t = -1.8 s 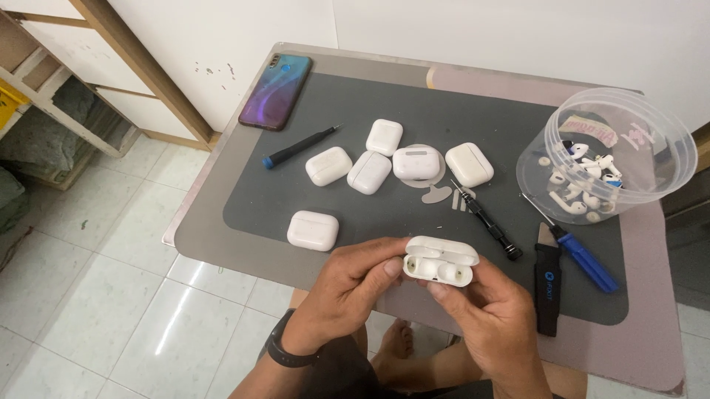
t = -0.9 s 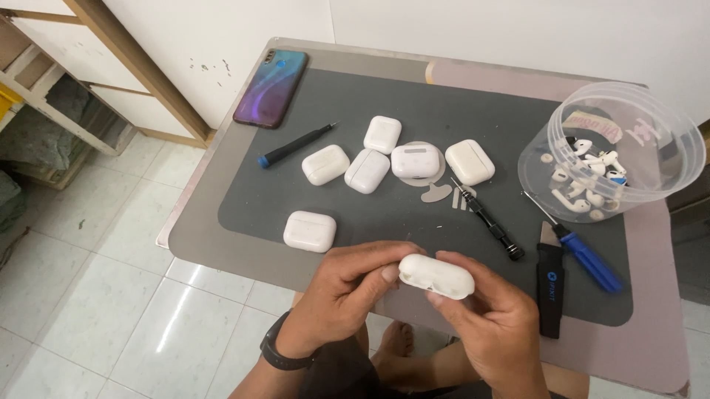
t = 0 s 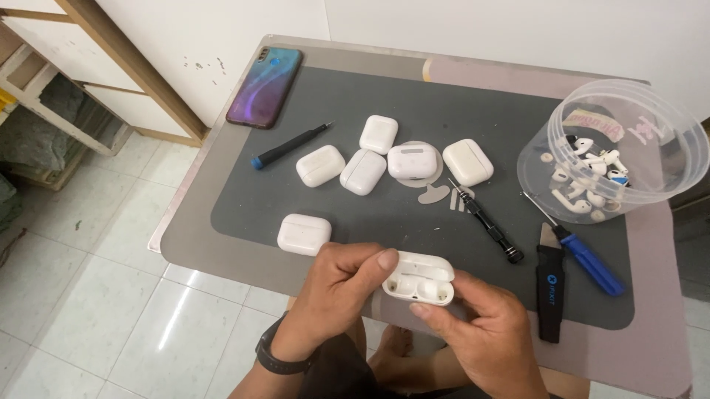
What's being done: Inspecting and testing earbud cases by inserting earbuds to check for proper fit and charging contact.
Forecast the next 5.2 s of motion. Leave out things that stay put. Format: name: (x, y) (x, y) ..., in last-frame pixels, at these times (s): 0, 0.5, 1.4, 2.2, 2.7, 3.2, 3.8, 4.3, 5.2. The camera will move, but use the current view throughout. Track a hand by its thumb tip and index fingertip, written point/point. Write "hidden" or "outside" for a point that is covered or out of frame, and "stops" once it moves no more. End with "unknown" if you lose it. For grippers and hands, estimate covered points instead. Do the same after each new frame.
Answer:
off-white scuffed earbud case: (419, 279) (413, 281) (418, 286) (424, 290) (425, 289) (420, 283) (416, 283) (414, 286) (371, 248)
left hand: (393, 254)/(358, 288) (385, 248)/(411, 274) (380, 259)/(413, 273) (379, 281)/(410, 288) (388, 280)/(415, 277) (397, 273)/(400, 280) (401, 273)/(399, 283) (394, 274)/(393, 284) (369, 255)/(363, 235)
right hand: (415, 308)/(419, 274) (411, 310)/(412, 291) (411, 312)/(414, 273) (416, 311)/(422, 273) (421, 309)/(429, 271) (415, 309)/(420, 274) (411, 310)/(413, 274) (412, 310)/(413, 275) (443, 281)/(443, 248)

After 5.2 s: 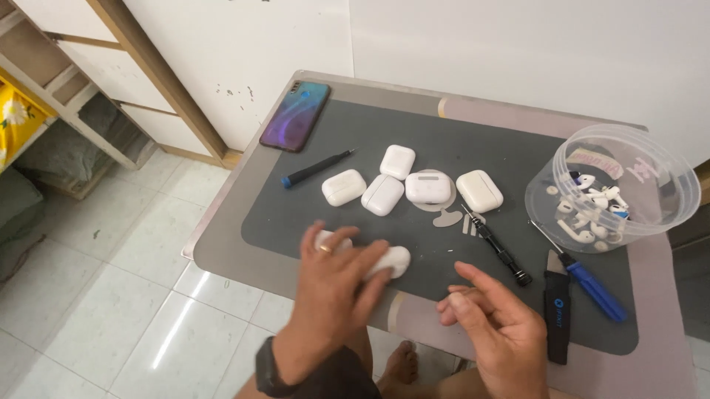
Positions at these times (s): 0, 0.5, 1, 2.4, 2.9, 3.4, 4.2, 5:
off-white scuffed earbud case: (389, 263) (337, 241) stops
white earbud case: (332, 243) (307, 220) hidden (286, 222) stops
white earbud case with gray hinge: (344, 187) (344, 187) (354, 177) (453, 279) (452, 285) (439, 297) (443, 311) (443, 313)
left hand: (390, 267)/(385, 248) (323, 214)/(327, 205) (344, 193)/(352, 172) (438, 285)/(447, 252) (428, 268)/(439, 257) (423, 257)/(427, 275) (426, 298)/(426, 296) (419, 295)/(420, 297)
right hand: (458, 294)/(457, 265) (458, 310)/(446, 293) (502, 328)/(493, 295) (449, 299)/(457, 263) (446, 307)/(448, 285) (433, 325)/(436, 297) (433, 330)/(441, 300) (436, 327)/(446, 294)

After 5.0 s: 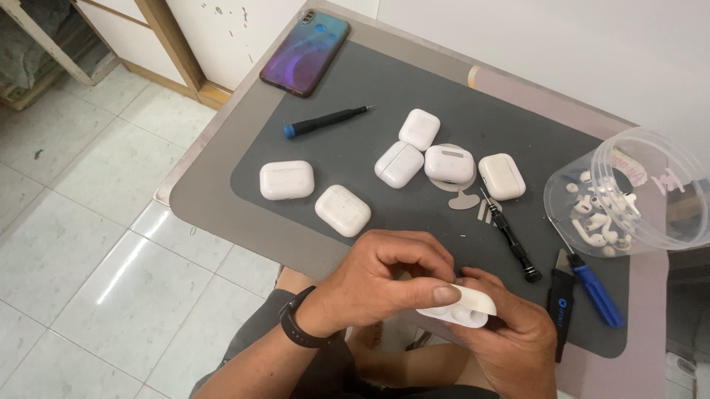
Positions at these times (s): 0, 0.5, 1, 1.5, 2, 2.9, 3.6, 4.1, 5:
white earbud case with gray hinge: (459, 306) (463, 294) (463, 284) (458, 284) (468, 288) (482, 270) (481, 278) (490, 277) (481, 279)
left hand: (455, 291)/(450, 291) (467, 302)/(471, 288) (466, 278)/(467, 272) (460, 259)/(446, 270) (464, 287)/(474, 266) (470, 298)/(477, 250) (481, 305)/(497, 248) (494, 303)/(494, 256) (490, 303)/(489, 269)
right hand: (440, 315)/(457, 284) (445, 305)/(458, 278) (443, 304)/(453, 282) (442, 305)/(451, 280) (454, 302)/(470, 271) (471, 297)/(468, 264) (480, 290)/(463, 275) (493, 288)/(474, 266) (476, 291)/(499, 248)

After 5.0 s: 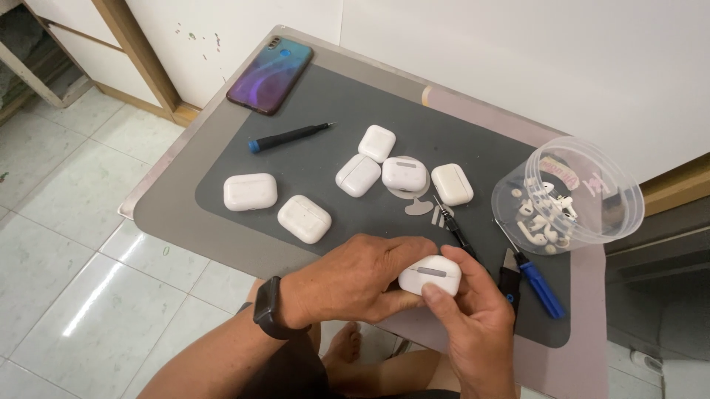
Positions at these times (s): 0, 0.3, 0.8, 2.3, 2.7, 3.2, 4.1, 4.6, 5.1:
white earbud case with gray hinge: (430, 276) (429, 279) (430, 279) (434, 277) (436, 272) (428, 271) (421, 260) (430, 272) (424, 264)
left hand: (432, 295)/(431, 265) (430, 299)/(432, 270) (430, 299)/(435, 267) (432, 303)/(435, 250) (425, 286)/(438, 237) (407, 252)/(424, 242) (418, 280)/(431, 234) (406, 265)/(425, 230) (405, 260)/(420, 235)
right hand: (430, 290)/(450, 249) (426, 292)/(443, 256) (427, 292)/(444, 255) (435, 288)/(457, 244) (438, 284)/(431, 268) (430, 284)/(423, 269) (425, 295)/(436, 260) (425, 298)/(446, 260) (433, 287)/(445, 243)

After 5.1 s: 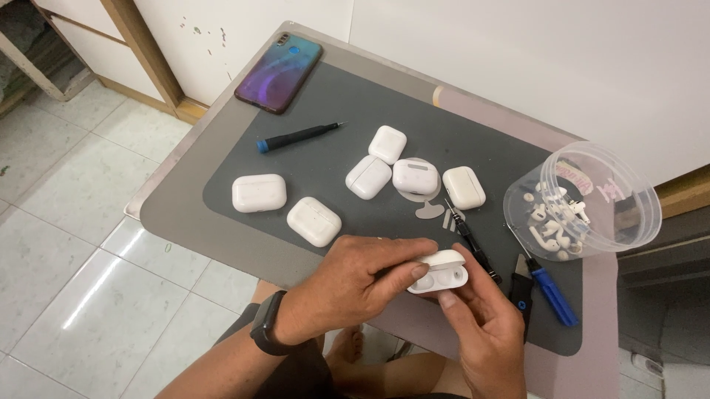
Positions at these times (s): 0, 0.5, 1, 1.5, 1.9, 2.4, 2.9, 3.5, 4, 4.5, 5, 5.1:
white earbud case with gray hinge: (437, 272) (441, 280) (441, 282) (438, 276) (444, 278) (434, 280) (432, 276) (427, 274) (310, 165) (303, 171) stops
lavender-white earbud case: (368, 177) (368, 177) (368, 177) (368, 177) (368, 177) (368, 177) (368, 177) (368, 177) (368, 177) (377, 176) (440, 273) (435, 271)
left hand: (420, 269)/(434, 242) (425, 279)/(441, 253) (429, 280)/(445, 257) (424, 276)/(438, 251) (425, 278)/(446, 255) (431, 302)/(445, 269) (420, 305)/(444, 238) (416, 293)/(441, 241) (323, 185)/(317, 158) (373, 198)/(362, 175) (430, 288)/(451, 256) (427, 277)/(438, 247)
right hand: (444, 294)/(456, 249) (439, 284)/(447, 259) (436, 284)/(443, 264) (437, 296)/(454, 256) (446, 293)/(452, 263) (437, 294)/(451, 284) (427, 298)/(435, 292) (424, 301)/(427, 281) (417, 289)/(427, 270) (433, 287)/(434, 263) (436, 284)/(439, 256) (430, 289)/(441, 255)

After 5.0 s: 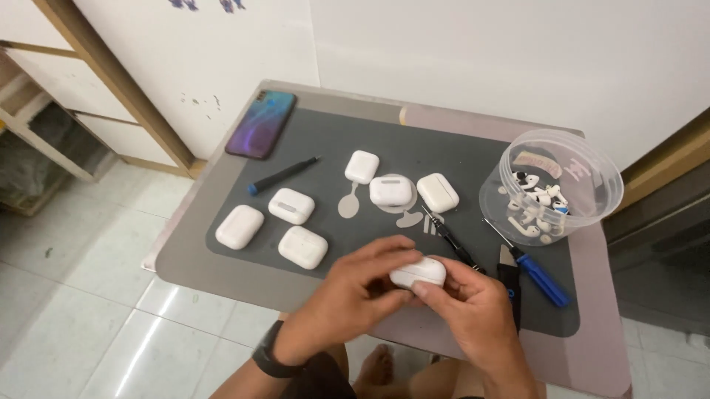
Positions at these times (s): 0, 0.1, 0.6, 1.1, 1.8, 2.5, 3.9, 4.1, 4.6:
lavender-white earbud case: (418, 273) (414, 272) (401, 275) (385, 294) outside outside outside outside outside
left hand: (406, 287)/(419, 254) (402, 277)/(409, 249) (379, 252)/(391, 257) (364, 267)/(377, 275) outside outside outside outside outside
right hand: (419, 285)/(421, 259) (415, 290)/(424, 257) (404, 303)/(422, 248) (380, 325)/(384, 292) outside outside outside outside outside

